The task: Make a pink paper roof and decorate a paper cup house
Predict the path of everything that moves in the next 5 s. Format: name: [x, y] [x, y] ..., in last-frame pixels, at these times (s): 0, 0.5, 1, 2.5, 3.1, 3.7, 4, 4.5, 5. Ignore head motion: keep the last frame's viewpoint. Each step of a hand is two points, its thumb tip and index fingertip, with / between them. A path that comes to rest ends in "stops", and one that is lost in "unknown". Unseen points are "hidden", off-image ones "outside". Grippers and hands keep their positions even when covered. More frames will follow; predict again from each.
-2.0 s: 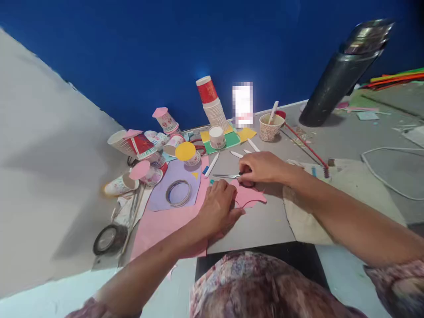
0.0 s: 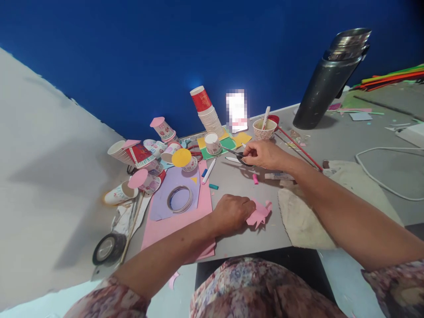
black-handled scissors: [238, 156] [235, 165] [234, 169] [251, 150] [248, 147] [240, 179] [248, 170] [252, 172] [252, 172]
pink paper scraps: [258, 214] [168, 278] outside stops
pink paper sheet: hidden hidden hidden hidden hidden hidden hidden [206, 253] [203, 243]
pale pink paper sheet: [174, 229] [174, 229] [174, 229] [174, 229] [174, 229] [174, 229] [169, 234] stops
white marker with pink end: [233, 160] [233, 160] [233, 160] [243, 169] [245, 155] [253, 151] stops
white marker with blue cap: [209, 170] [209, 170] [209, 170] hidden [251, 161] [249, 155] stops
teal marker cap: [214, 186] [214, 186] [214, 186] [214, 186] [257, 167] stops
pink marker cap: [255, 178] [255, 178] [255, 178] [255, 178] [262, 177] [265, 173] [266, 170] [269, 167] [269, 167]
left hand: [247, 218]/[247, 217] [171, 254]/[179, 269] [170, 282]/[172, 295] [241, 164]/[241, 160] [258, 174]/[252, 162] [211, 253]/[206, 240] [199, 241]/[200, 247] [188, 231]/[190, 235] [189, 235]/[197, 218]
right hand: [244, 159]/[247, 160] [242, 170]/[245, 169] [243, 171]/[246, 170] [259, 153]/[261, 155] [258, 152]/[260, 154] [252, 184]/[252, 182] [248, 172]/[254, 172] [221, 267]/[208, 245] [210, 250]/[213, 246]

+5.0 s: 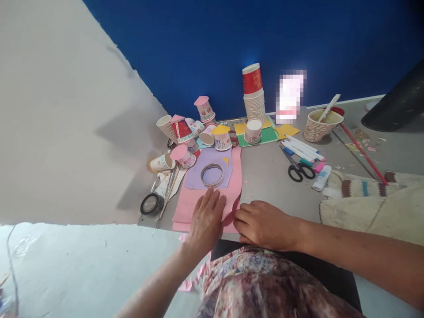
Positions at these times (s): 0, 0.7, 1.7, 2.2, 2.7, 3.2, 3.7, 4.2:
black-handled scissors: [296, 168] [296, 168] [294, 159] [293, 154] [302, 162] [300, 161] [300, 159] [298, 156]
pink paper sheet: [231, 223] [253, 219] [266, 210] [265, 214] [265, 213] [271, 221] [267, 221] [264, 213]
left hand: [217, 212]/[226, 199] [203, 211]/[218, 197] [291, 230]/[290, 190] [284, 252]/[287, 203] [279, 257]/[289, 208] [298, 261]/[301, 209] [299, 264]/[303, 217] [292, 249]/[302, 215]
right hand: [237, 231]/[240, 228] [303, 240]/[307, 250] [322, 258]/[324, 267] [294, 170]/[285, 166] [310, 167]/[298, 164] [308, 163]/[298, 161] [303, 164]/[303, 164] [307, 161]/[311, 167]

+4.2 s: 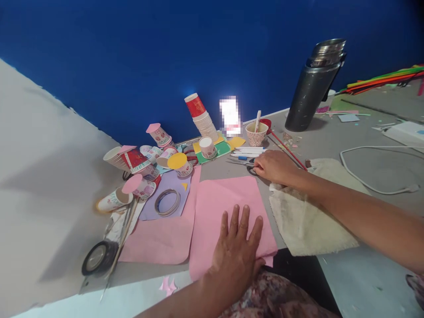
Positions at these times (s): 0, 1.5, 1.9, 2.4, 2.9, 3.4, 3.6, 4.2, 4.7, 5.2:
black-handled scissors: [247, 164] [255, 157] stops
pink paper sheet: [230, 227] [237, 220] [238, 220] [236, 215] [237, 219] [238, 219] [239, 220] [240, 220] [237, 214] [235, 214]
left hand: [262, 257]/[260, 218] [280, 252]/[257, 208] [276, 250]/[257, 209] [275, 251]/[257, 208] [273, 254]/[257, 209] [274, 256]/[258, 208] [264, 256]/[256, 213] [268, 260]/[255, 209] [262, 234]/[248, 195] [259, 261]/[261, 220]
right hand: [256, 167]/[261, 171] [252, 182]/[251, 179] [256, 180]/[256, 180] [252, 172]/[259, 172] [258, 169]/[259, 175] [258, 172]/[258, 177] [258, 171]/[258, 177] [256, 173]/[257, 176] [254, 172]/[254, 174] [247, 187]/[247, 189]

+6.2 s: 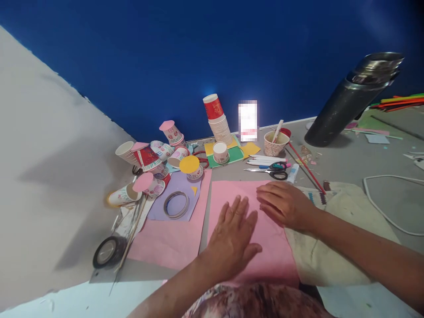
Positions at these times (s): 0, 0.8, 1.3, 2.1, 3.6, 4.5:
metal ring: [176, 205] [176, 205] [176, 205] [213, 198] [253, 203] [255, 191]
left hand: [259, 250]/[256, 215] [254, 241]/[247, 204] [258, 242]/[258, 197] [205, 210]/[210, 216] [250, 216]/[256, 220] [252, 205]/[257, 206]
right hand: [260, 203]/[258, 200] [261, 204]/[255, 202] [261, 203]/[255, 202] [263, 203]/[255, 202] [280, 184]/[280, 189] [274, 200]/[278, 209]

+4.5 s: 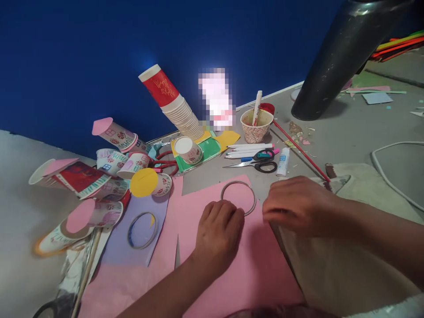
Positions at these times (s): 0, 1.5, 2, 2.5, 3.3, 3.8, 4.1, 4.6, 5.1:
pink paper sheet: [235, 249] [229, 241] stops
left hand: [237, 217]/[243, 217] [229, 212]/[240, 209] [230, 213]/[241, 209] [230, 213]/[241, 208] [233, 212]/[239, 218] [230, 213]/[233, 228] stops

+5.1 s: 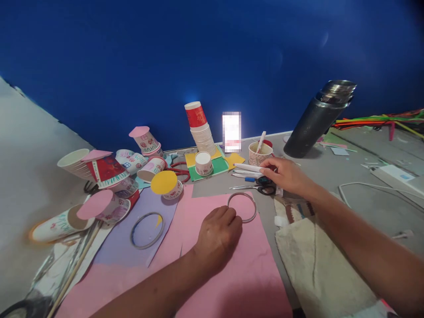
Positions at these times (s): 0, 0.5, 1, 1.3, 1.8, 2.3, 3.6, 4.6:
white marker with pink end: [250, 168] [250, 184] [245, 193] [246, 191] [254, 198] [247, 200] [252, 201] [265, 170]
left hand: [235, 221]/[237, 233] [239, 230]/[240, 232] [239, 230]/[239, 233] [239, 230]/[239, 234] [239, 230]/[239, 234] [238, 230]/[238, 237] [241, 230]/[238, 237] [236, 214]/[237, 219]
right hand: [261, 169]/[260, 172] [251, 178]/[253, 182] [246, 189]/[244, 193] [245, 191]/[244, 194] [250, 192]/[260, 198] [243, 187]/[253, 196] [247, 192]/[258, 202] [270, 159]/[269, 167]

